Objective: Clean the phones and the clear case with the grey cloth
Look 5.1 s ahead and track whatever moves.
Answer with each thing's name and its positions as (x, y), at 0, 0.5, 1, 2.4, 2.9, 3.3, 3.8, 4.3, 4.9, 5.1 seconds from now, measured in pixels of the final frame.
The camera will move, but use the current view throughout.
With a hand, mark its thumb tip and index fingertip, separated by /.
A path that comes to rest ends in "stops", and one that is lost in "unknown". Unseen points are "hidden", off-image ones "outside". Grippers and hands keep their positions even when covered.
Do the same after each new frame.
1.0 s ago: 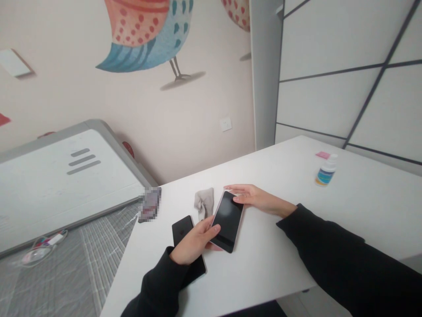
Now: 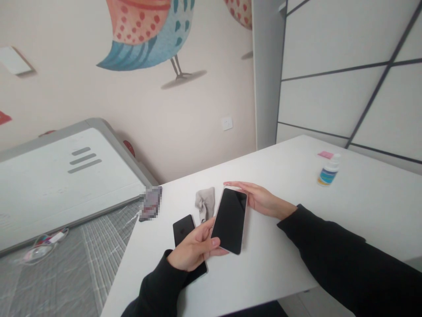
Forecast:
black smartphone: (229, 220) (239, 228) (227, 214) (224, 211) (233, 224) (231, 220) (231, 221) (232, 234) (236, 244) (236, 244)
clear phone case: (231, 219) (227, 203) (225, 209) (224, 211) (233, 224) (231, 220) (231, 221) (232, 234) (236, 244) (236, 244)
left hand: (221, 243)/(228, 218) (220, 231)/(223, 216) (217, 225)/(221, 214) (220, 226)/(222, 214) (226, 235)/(232, 223) (234, 246)/(225, 219) (230, 245)/(221, 218) (230, 265)/(216, 224) (221, 279)/(212, 238) (220, 278)/(209, 237)
right hand: (235, 184)/(225, 185) (238, 176)/(223, 190) (233, 181)/(223, 185) (230, 188)/(230, 194) (228, 191)/(226, 194) (230, 187)/(229, 190) (232, 193)/(230, 194) (232, 203)/(230, 206) (212, 206)/(204, 201) (217, 201)/(213, 201)

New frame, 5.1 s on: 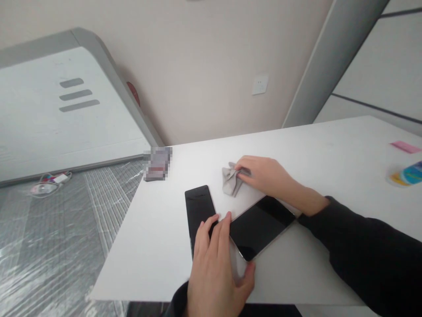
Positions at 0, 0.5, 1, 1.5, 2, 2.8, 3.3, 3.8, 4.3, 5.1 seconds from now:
black smartphone: (261, 227) (254, 232) (260, 221) (253, 230) (257, 227) (245, 235) (247, 229) (241, 228) (231, 224) (241, 224)
clear phone case: (261, 227) (254, 232) (260, 221) (253, 230) (257, 227) (245, 235) (247, 229) (241, 228) (231, 224) (241, 224)
grey cloth: (233, 180) (259, 222) (243, 249) (275, 219) (259, 236) (254, 214) (280, 239) (312, 217) (306, 222) outside
left hand: (236, 258)/(230, 214) (238, 258)/(230, 217) (235, 254)/(231, 219) (233, 252)/(229, 219) (233, 253)/(231, 219) (239, 254)/(228, 222) (247, 269)/(232, 228) (266, 275)/(267, 245) (256, 267)/(257, 229) outside/(283, 267)
right hand: (239, 174)/(233, 173) (260, 268)/(248, 223) (253, 294)/(243, 224) (252, 276)/(251, 221) (253, 290)/(248, 226) (253, 247)/(242, 219) (292, 241)/(273, 232) (323, 215)/(311, 201) (320, 233)/(301, 220) unknown

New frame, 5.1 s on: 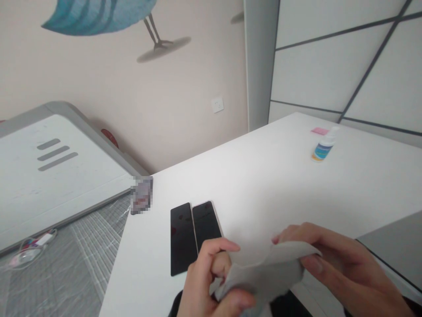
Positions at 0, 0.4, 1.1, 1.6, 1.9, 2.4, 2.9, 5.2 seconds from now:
white-backed smartphone: (183, 239) (183, 239) (183, 239) (183, 239) (183, 239) (183, 239) (183, 239) (171, 252)
grey cloth: (267, 273) (272, 224) (258, 226) (253, 220) (253, 220) (253, 220) (253, 220) (222, 179)
small spray bottle with blue label: (324, 146) (324, 146) (324, 146) (324, 146) (325, 144) (287, 205) (279, 213) hidden
left hand: (247, 288)/(235, 251) (225, 230)/(229, 240) (242, 245)/(240, 216) (233, 241)/(235, 208) (181, 237)/(179, 214) (171, 246)/(164, 222) (173, 245)/(163, 221) (180, 273)/(154, 255)
right hand: (296, 252)/(281, 256) (285, 189)/(282, 196) (277, 213)/(262, 200) (275, 201)/(266, 187) (322, 141)/(339, 127) (279, 185)/(259, 175) (271, 214)/(255, 210) (203, 229)/(206, 226)

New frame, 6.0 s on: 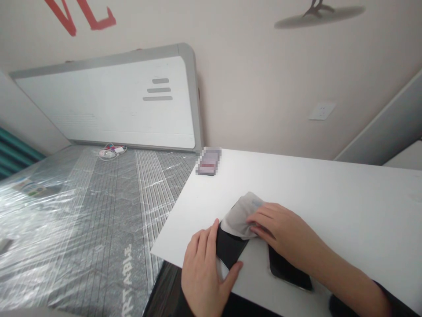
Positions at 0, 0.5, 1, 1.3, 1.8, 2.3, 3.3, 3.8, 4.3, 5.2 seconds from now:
white-backed smartphone: (232, 242) (229, 243) (236, 230) (232, 240) (271, 240) (270, 232) (286, 233) (285, 235) (287, 234) (290, 236)
grey cloth: (243, 217) (242, 229) (236, 229) (245, 222) (264, 244) (263, 265) (267, 237) (256, 238) (260, 235) (257, 237)
left hand: (231, 258)/(216, 223) (230, 257)/(212, 219) (223, 260)/(210, 219) (228, 260)/(217, 228) (249, 268)/(238, 226) (236, 274)/(249, 237) (275, 246)/(274, 216) (256, 247)/(270, 220) (260, 250)/(274, 222) (249, 266)/(270, 233)
right hand: (252, 224)/(248, 227) (238, 232)/(228, 218) (233, 240)/(219, 217) (244, 229)/(236, 205) (265, 255)/(248, 227) (273, 270)/(253, 235) (301, 242)/(276, 200) (290, 258)/(279, 203) (292, 262)/(285, 205) (301, 262)/(287, 209)

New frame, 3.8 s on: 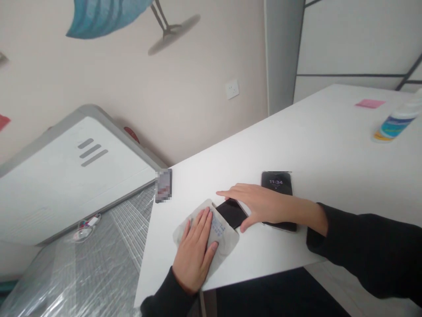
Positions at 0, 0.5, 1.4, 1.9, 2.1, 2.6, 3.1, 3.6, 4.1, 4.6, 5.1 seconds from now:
white-backed smartphone: (226, 218) (229, 215) (229, 216) (233, 213) (227, 217) (227, 219) (227, 222) (232, 216) (229, 222) (226, 229) (223, 237)
grey cloth: (206, 236) (210, 231) (210, 233) (220, 222) (201, 234) (224, 217) (204, 233) (222, 227) (225, 232) (206, 242) (227, 247)
left hand: (216, 241)/(214, 213) (220, 241)/(220, 211) (216, 260)/(219, 222) (229, 254)/(234, 215) (206, 261)/(211, 226) (234, 240)/(240, 208) (208, 260)/(216, 228) (227, 260)/(236, 224) (230, 265)/(238, 226) (209, 272)/(216, 236) (231, 284)/(238, 241)
right hand: (237, 233)/(216, 194) (241, 234)/(223, 191) (245, 230)/(224, 194) (245, 228)/(222, 188) (245, 230)/(221, 189) (244, 231)/(223, 193) (244, 233)/(222, 196) (242, 233)/(221, 192) (241, 233)/(218, 199) (241, 245)/(217, 200) (243, 240)/(217, 206)

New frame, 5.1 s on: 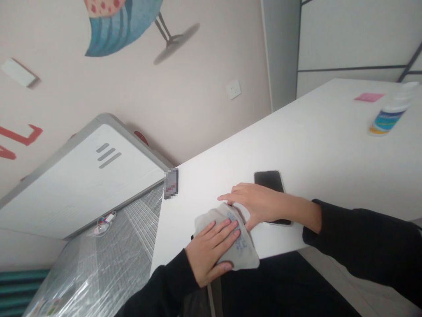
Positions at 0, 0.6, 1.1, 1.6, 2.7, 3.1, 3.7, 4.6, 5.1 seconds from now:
white-backed smartphone: (224, 227) (226, 224) (218, 222) (233, 212) (236, 197) (239, 186) (252, 181) (248, 164) (218, 161)
grey cloth: (228, 237) (204, 235) (209, 236) (224, 224) (225, 196) (228, 175) (247, 171) (262, 175) (224, 166)
left hand: (231, 268)/(238, 231) (206, 255)/(213, 229) (201, 248)/(206, 225) (219, 245)/(227, 220) (243, 234)/(240, 196) (247, 192)/(237, 159) (252, 161)/(235, 139) (273, 180)/(260, 152) (224, 158)/(213, 141)
right hand: (242, 231)/(218, 200) (240, 237)/(218, 199) (225, 214)/(236, 214) (224, 192)/(238, 202) (231, 177)/(217, 196) (240, 155)/(214, 164) (255, 146)/(222, 154) (244, 158)/(239, 156) (217, 150)/(203, 150)

